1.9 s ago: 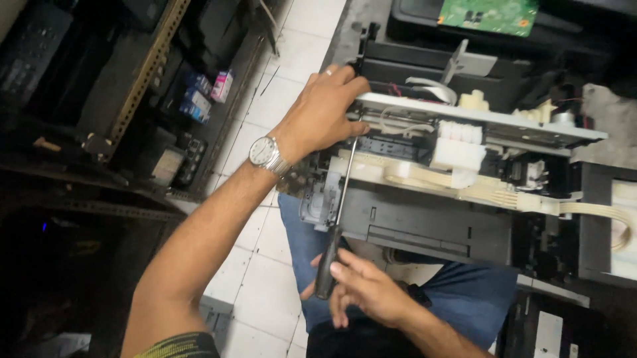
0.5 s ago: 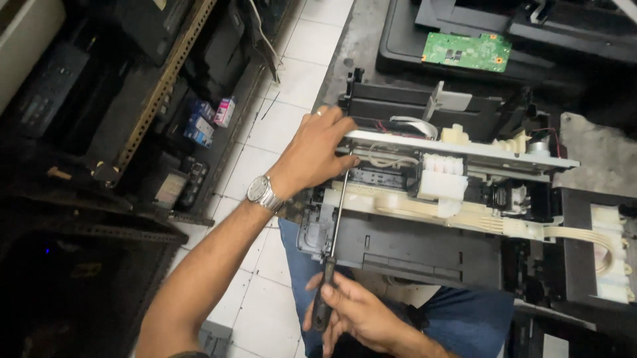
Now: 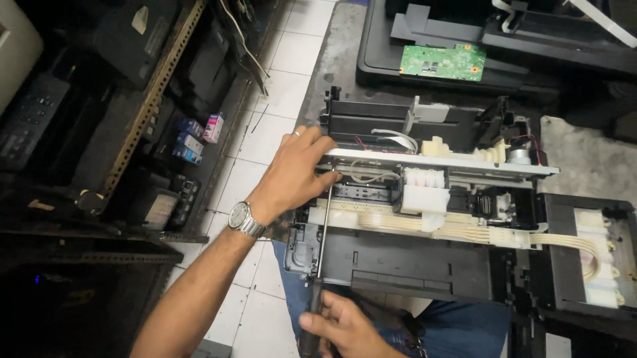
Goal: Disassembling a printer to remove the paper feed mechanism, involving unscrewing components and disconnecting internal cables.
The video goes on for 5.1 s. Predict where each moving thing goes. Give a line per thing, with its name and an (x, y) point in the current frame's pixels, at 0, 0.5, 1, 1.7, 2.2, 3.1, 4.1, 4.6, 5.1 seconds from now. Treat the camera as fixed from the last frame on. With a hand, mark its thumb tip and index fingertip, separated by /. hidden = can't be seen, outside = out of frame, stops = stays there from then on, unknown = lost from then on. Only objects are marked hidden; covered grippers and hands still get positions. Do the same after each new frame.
long black-handled screwdriver: (320, 271) (321, 268) (331, 270) (335, 271) (333, 270) (344, 276) (338, 274) (338, 279) (384, 305)
left hand: (341, 176)/(334, 152) (340, 178)/(333, 152) (345, 181)/(333, 152) (341, 177)/(332, 153) (329, 168)/(335, 152) (348, 195)/(333, 199) (336, 184)/(327, 187) (338, 192)/(329, 194) (334, 200)/(342, 192)
right hand: (300, 317)/(295, 306) (311, 336)/(302, 327) (325, 310)/(322, 314) (336, 320)/(313, 318) (335, 304)/(315, 300) (322, 287)/(328, 263) (327, 242)/(336, 251) (326, 257)/(337, 262) (366, 274)/(366, 259)

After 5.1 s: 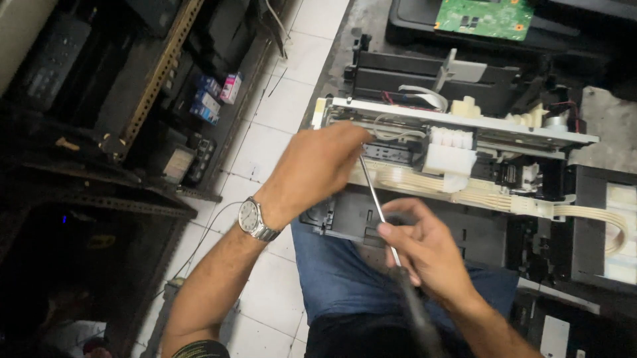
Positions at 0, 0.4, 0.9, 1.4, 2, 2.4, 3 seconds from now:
long black-handled screwdriver: (396, 259) (506, 167) (473, 163) (489, 168) (597, 190) outside outside
left hand: (357, 150)/(365, 142) (376, 164)/(394, 154) (332, 145)/(351, 134) (338, 141)/(355, 132) (401, 132)/(416, 124) (542, 143)/(551, 130) outside
right hand: (381, 227)/(381, 214) (452, 188)/(442, 156) (420, 156)/(410, 152) (442, 159)/(428, 155) (571, 176)/(546, 168) outside outside

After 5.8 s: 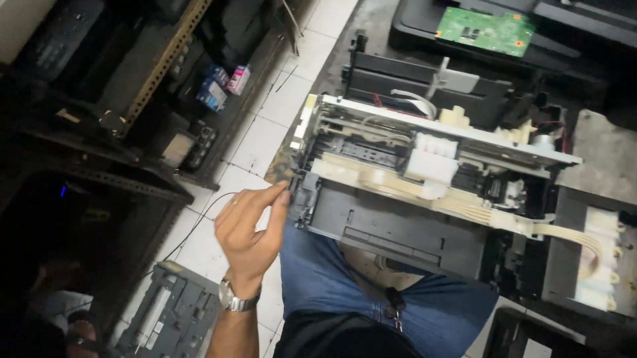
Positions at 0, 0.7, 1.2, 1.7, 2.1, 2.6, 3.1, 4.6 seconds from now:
left hand: (283, 188)/(289, 184) (299, 183)/(303, 178) (295, 188)/(298, 184) (293, 198)/(294, 194) (269, 208)/(269, 201) (288, 216)/(290, 212) (295, 210)/(297, 206) (286, 208)/(287, 204)

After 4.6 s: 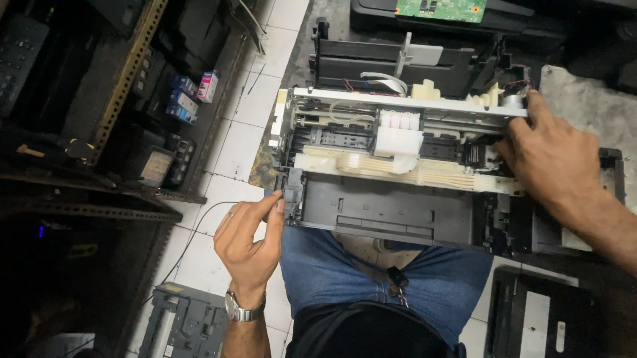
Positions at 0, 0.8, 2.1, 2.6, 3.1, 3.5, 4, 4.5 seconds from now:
left hand: (279, 200)/(279, 196) (295, 157)/(292, 154) (319, 110)/(318, 118) (320, 109)/(316, 120) (298, 121)/(297, 141) (300, 131)/(295, 152) (299, 131)/(301, 143) (308, 125)/(311, 139)
right hand: (493, 147)/(523, 133) (485, 148)/(500, 142) (506, 156)/(518, 149) (504, 162)/(517, 155) (485, 159)/(495, 152) (499, 162)/(513, 157) (487, 171)/(499, 162) (489, 188)/(497, 175)

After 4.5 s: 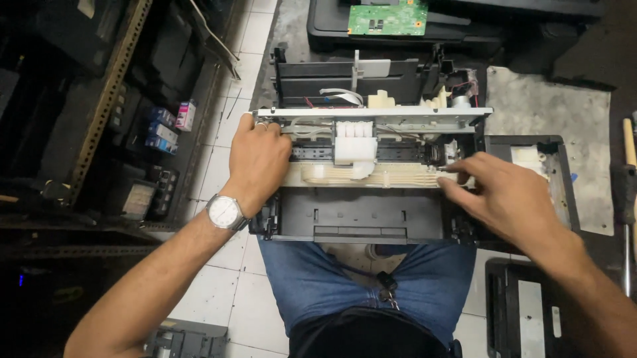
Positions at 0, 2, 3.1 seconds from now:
long black-handled screwdriver: (625, 207) (571, 82) (529, 8)
left hand: (274, 145)/(279, 157) (237, 220)/(240, 208) (280, 204)/(291, 183)
right hand: (445, 185)/(453, 172) (617, 35)/(597, 46) outside

